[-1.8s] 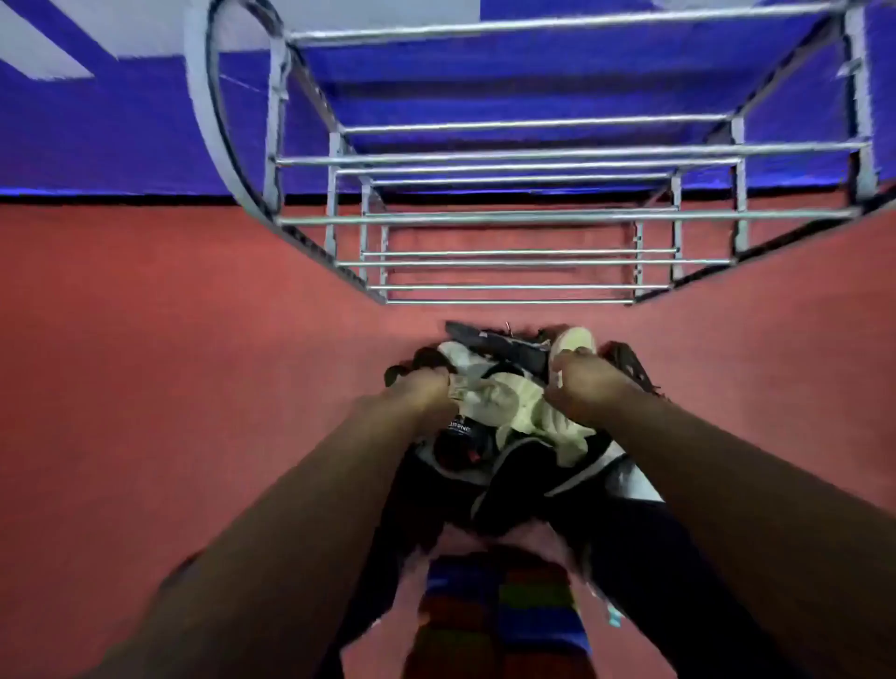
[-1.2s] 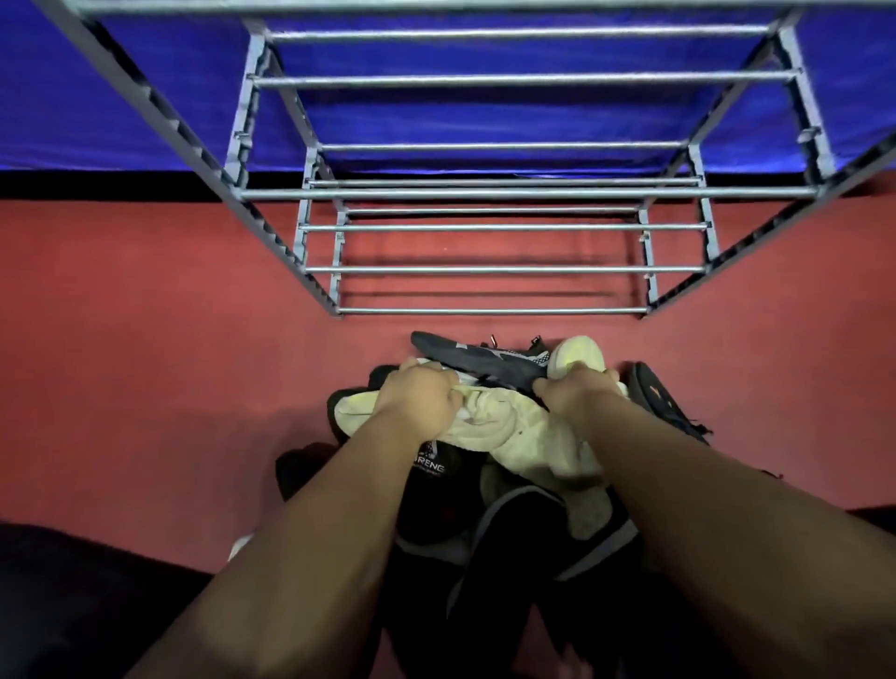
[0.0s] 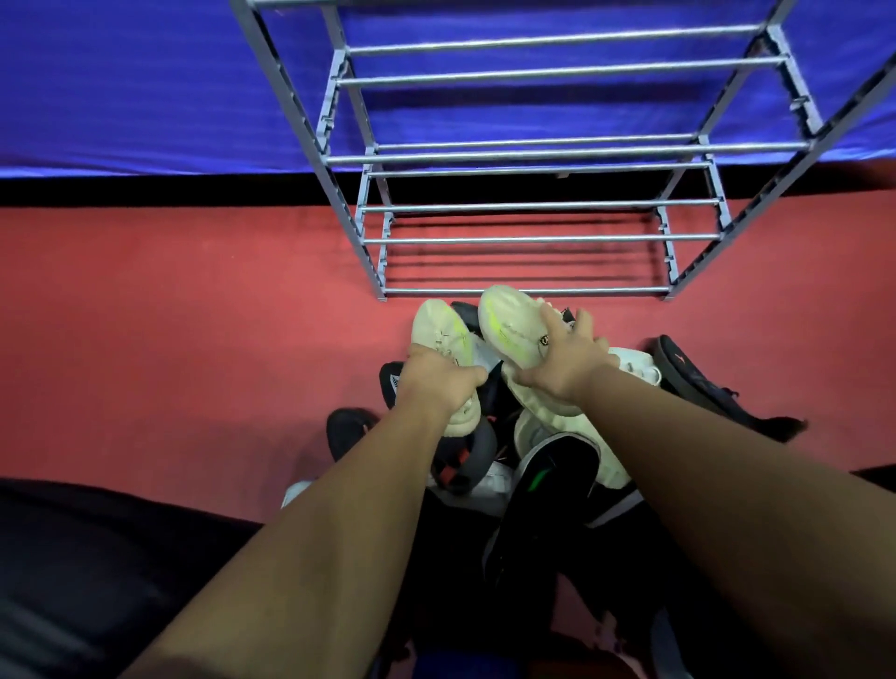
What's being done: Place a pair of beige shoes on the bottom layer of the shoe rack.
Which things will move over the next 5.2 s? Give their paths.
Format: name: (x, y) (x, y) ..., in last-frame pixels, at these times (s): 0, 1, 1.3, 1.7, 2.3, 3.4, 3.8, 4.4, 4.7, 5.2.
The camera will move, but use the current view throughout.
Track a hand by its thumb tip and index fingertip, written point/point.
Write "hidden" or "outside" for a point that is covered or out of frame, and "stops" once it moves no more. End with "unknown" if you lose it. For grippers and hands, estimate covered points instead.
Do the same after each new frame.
beige shoe with lime accent: (445, 358) (546, 432) (546, 432) (545, 374) (575, 288) (462, 214) (461, 223) (457, 220) (455, 225) (455, 230)
beige shoe with lime accent: (524, 343) (530, 305) (499, 315) (501, 305) (479, 282) (420, 235) (410, 234) stops
left hand: (475, 374)/(433, 360) (468, 331)/(480, 344) (494, 349)/(484, 352) (506, 360)/(461, 340) (474, 306)/(456, 316) (418, 265)/(413, 268) (419, 287)/(401, 271) (427, 281)/(396, 259) (418, 284)/(396, 265) (408, 294)/(398, 269)
right hand: (512, 381)/(543, 312) (519, 330)/(546, 305) (510, 371)/(503, 357) (502, 413)/(557, 356) (546, 334)/(568, 305) (452, 269)/(468, 283) (459, 278)/(463, 282) (445, 270)/(454, 259) (445, 282)/(457, 282) (455, 281)/(461, 275)

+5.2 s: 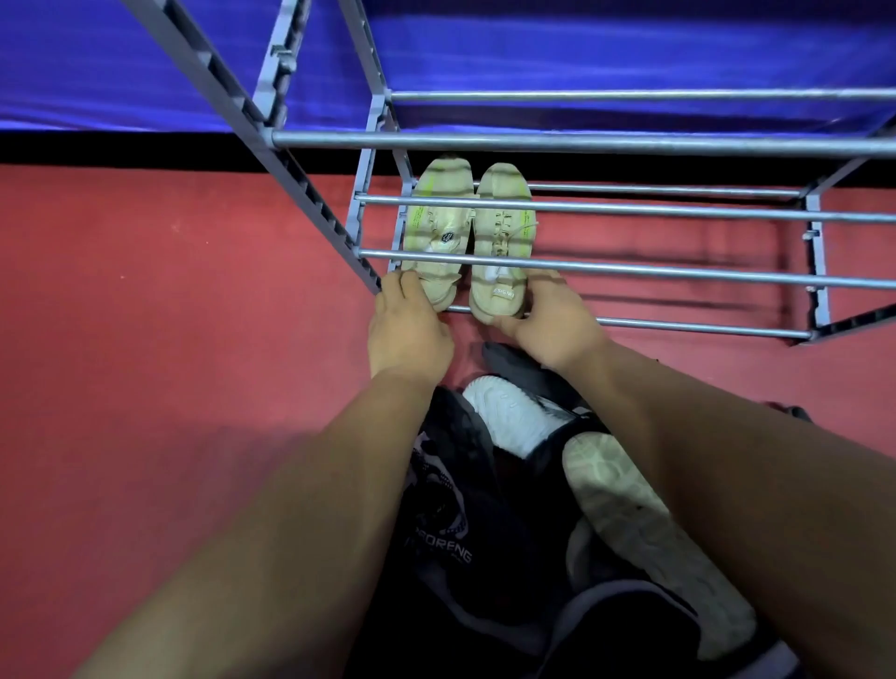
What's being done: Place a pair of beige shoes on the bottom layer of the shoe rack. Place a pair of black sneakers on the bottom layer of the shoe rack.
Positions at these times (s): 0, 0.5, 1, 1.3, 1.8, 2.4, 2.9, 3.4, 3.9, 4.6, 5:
black sneaker with white pattern: (440, 507) (440, 507) (436, 516) (385, 455) (377, 472) (385, 444) (392, 433) (392, 433) (392, 433) (393, 422) (395, 421)
black sneaker with white pattern: (532, 375) (532, 375) (532, 375) (532, 375) (532, 375) (532, 375) (532, 375) (604, 401) (608, 406) (650, 421) (647, 416)
black shoe with red accents: (514, 540) (514, 540) (482, 508) (481, 505) (465, 506) (518, 442) (500, 419) (489, 413) (484, 410) (477, 390) (477, 390)
left hand: (427, 327)/(414, 288) (446, 424)/(429, 397) (472, 504)/(460, 513) (417, 465)/(376, 453) (397, 583)/(378, 596) (383, 475)/(375, 479) (549, 540)/(497, 513) (520, 530)/(450, 475) (521, 513)/(449, 456) (442, 488)/(369, 458) (444, 494)/(393, 471)
right hand: (494, 315)/(503, 301) (524, 385)/(519, 399) (483, 530)/(462, 496) (490, 609)/(513, 527) (480, 642)/(492, 511) (515, 588)/(535, 463) (661, 482)/(670, 463) (635, 428)/(653, 402) (627, 441)/(650, 443) (637, 480)/(676, 482) (635, 474)/(679, 471)

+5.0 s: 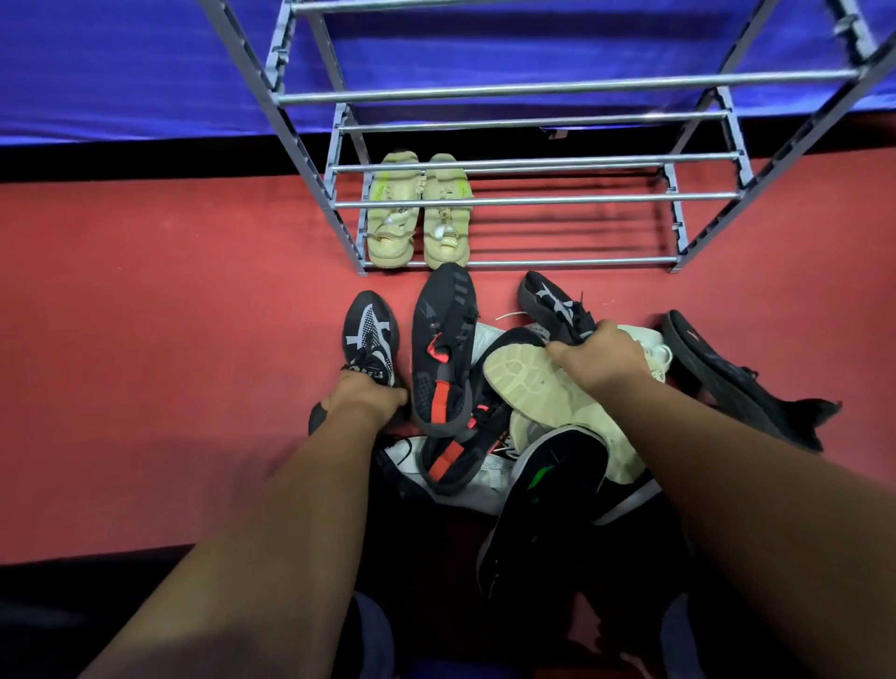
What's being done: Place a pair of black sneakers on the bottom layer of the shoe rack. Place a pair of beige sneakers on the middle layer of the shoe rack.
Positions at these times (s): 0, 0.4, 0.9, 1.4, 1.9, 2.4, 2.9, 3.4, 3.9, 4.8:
black sneaker with white pattern: (370, 344) (360, 302) (514, 261) (559, 209) (579, 198) (590, 203) stops
black sneaker with white pattern: (557, 311) (562, 296) (636, 262) (651, 197) (647, 188) (644, 194) (645, 198) (654, 208) stops
beige sneaker with pink and grey panels: (563, 403) (563, 403) (563, 403) (563, 403) (563, 403) (563, 403) (563, 403) (563, 403) (574, 402) (535, 400)
left hand: (413, 393)/(371, 390) (404, 328)/(383, 328) (554, 297)/(512, 302) (593, 240)/(564, 248) (605, 235)/(569, 237) (610, 262)/(582, 250) (592, 259)/(561, 243) (552, 286)/(552, 289) (534, 364)/(507, 346) (489, 370)/(468, 370)
right hand: (547, 341)/(583, 346) (559, 319)/(594, 329) (620, 290)/(657, 291) (642, 230)/(674, 228) (631, 226)/(656, 213) (643, 242)/(666, 210) (652, 262)/(665, 229) (621, 287)/(622, 272) (584, 332)/(576, 333) (531, 379)/(547, 387)

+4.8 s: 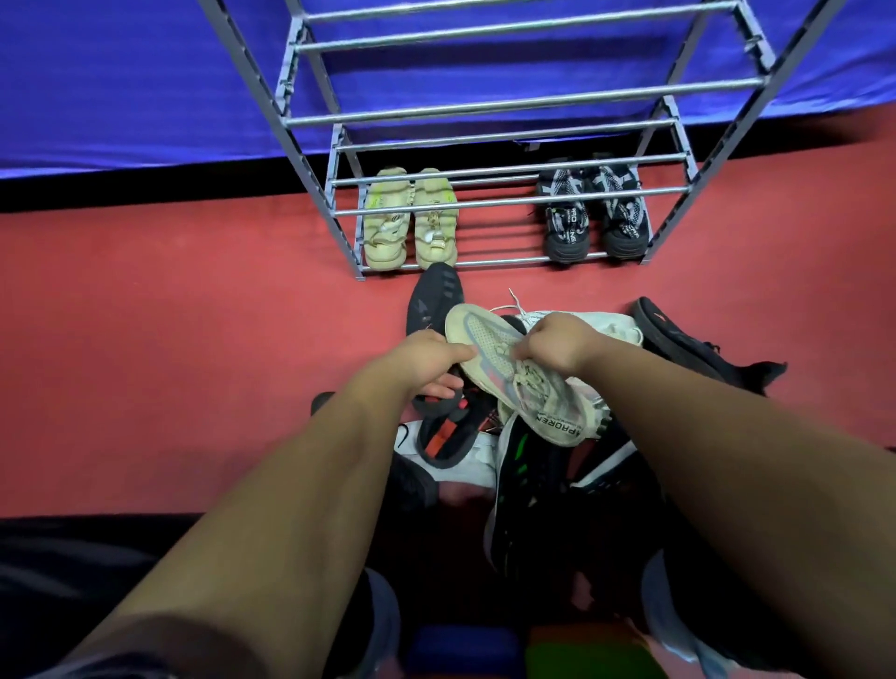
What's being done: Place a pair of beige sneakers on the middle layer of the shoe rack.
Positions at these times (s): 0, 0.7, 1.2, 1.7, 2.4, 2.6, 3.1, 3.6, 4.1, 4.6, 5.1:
beige sneaker with pink and grey panels: (518, 372) (448, 328) (450, 319) (452, 321) (454, 317) (453, 315) (404, 255) (358, 164) (365, 150) (363, 138) (366, 148)
beige sneaker with pink and grey panels: hidden (539, 378) (556, 350) (531, 313) (536, 314) (531, 307) (540, 288) (480, 224) (459, 148) (430, 127) (428, 142)
left hand: (476, 349)/(458, 353) (423, 334)/(425, 360) (470, 374)/(419, 349) (475, 373)/(423, 348) (479, 367)/(420, 342) (478, 360)/(428, 352) (421, 288)/(390, 279) (376, 202)/(327, 197) (389, 186)/(342, 188) (384, 165)/(340, 171) (387, 221)/(348, 180)
right hand: (513, 356)/(529, 363) (553, 370)/(553, 356) (545, 346)/(552, 325) (542, 332)/(542, 353) (498, 329)/(524, 340) (502, 326)/(542, 330) (508, 271)/(549, 285) (469, 204)/(505, 228) (454, 174)/(460, 153) (413, 147)/(438, 159) (416, 199)/(436, 159)

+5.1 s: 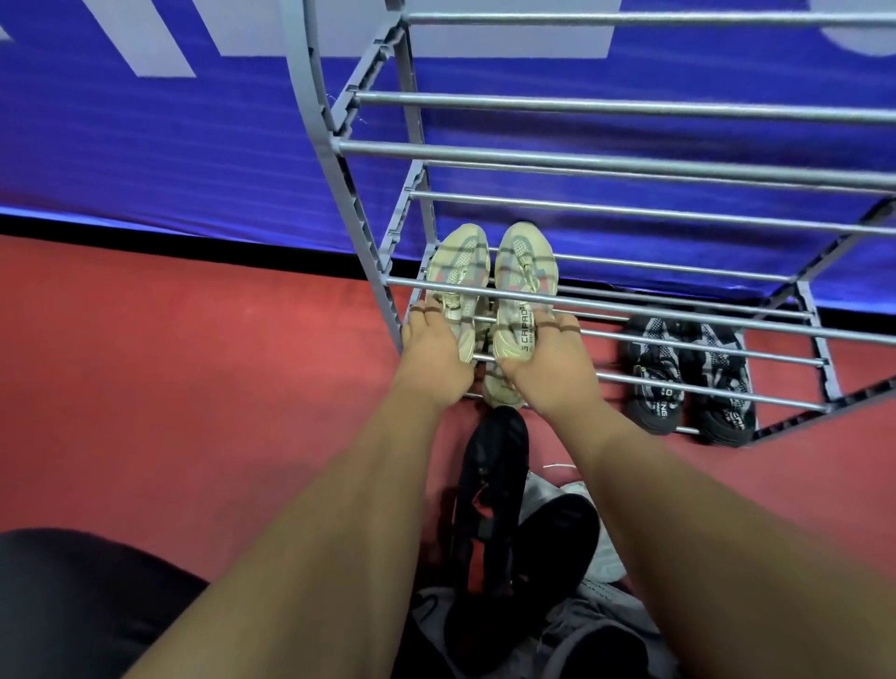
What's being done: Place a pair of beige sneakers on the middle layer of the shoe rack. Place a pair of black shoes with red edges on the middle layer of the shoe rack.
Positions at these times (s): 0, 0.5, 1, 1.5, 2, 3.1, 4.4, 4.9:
black shoe with red accents: (490, 498) (490, 498) (490, 498) (498, 523) (479, 530) (482, 523) (479, 487) (491, 521)
black shoe with red accents: (532, 571) (532, 571) (532, 571) (526, 576) (520, 573) (552, 523) (558, 513) (585, 528)
left hand: (464, 370)/(432, 317) (442, 374)/(431, 340) (490, 544)/(483, 529) (490, 589)/(483, 551) (436, 593)/(425, 586) (473, 579)/(459, 581) (485, 566)/(422, 508) (511, 564)/(470, 525)
right hand: (502, 359)/(531, 315) (517, 372)/(546, 336) (612, 521)/(626, 502) (606, 609)/(602, 542) (598, 593)/(566, 545) (513, 556)/(568, 528) (508, 541)/(577, 490) (570, 564)/(622, 538)

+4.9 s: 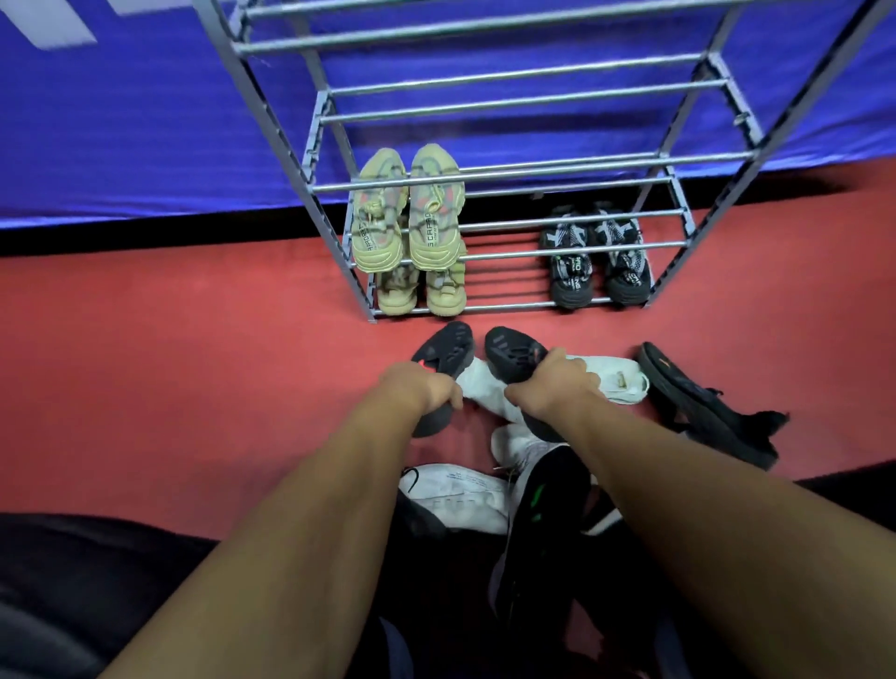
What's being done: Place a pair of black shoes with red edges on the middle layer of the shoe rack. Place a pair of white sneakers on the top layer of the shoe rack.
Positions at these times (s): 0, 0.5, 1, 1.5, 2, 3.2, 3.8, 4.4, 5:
black shoe with red accents: (440, 371) (506, 290) (565, 203) (579, 172) (587, 181) (591, 200) stops
black shoe with red accents: (521, 371) (602, 272) (665, 179) (653, 159) (649, 163) (651, 198) stops
white knit sneaker: (521, 445) (521, 445) (521, 445) (521, 445) (521, 445) (538, 444) (545, 441) (458, 412) (453, 407)
white knit sneaker: (602, 378) (602, 378) (602, 378) (602, 378) (602, 378) (602, 378) (602, 378) (569, 373) (574, 377)
left hand: (462, 402)/(429, 391) (522, 323)/(483, 326) (609, 237)/(558, 259) (613, 198)/(565, 233) (612, 250)/(557, 212) (460, 491)/(462, 464) (459, 470)/(457, 457) (441, 420)/(450, 424) (487, 443)/(415, 405)
right hand: (509, 393)/(550, 371) (603, 301)/(656, 284) (641, 222)/(683, 217) (630, 194)/(651, 212) (632, 202)/(674, 175) (583, 432)/(586, 437) (568, 430)/(567, 426) (577, 389)/(583, 367) (615, 400)/(608, 349)

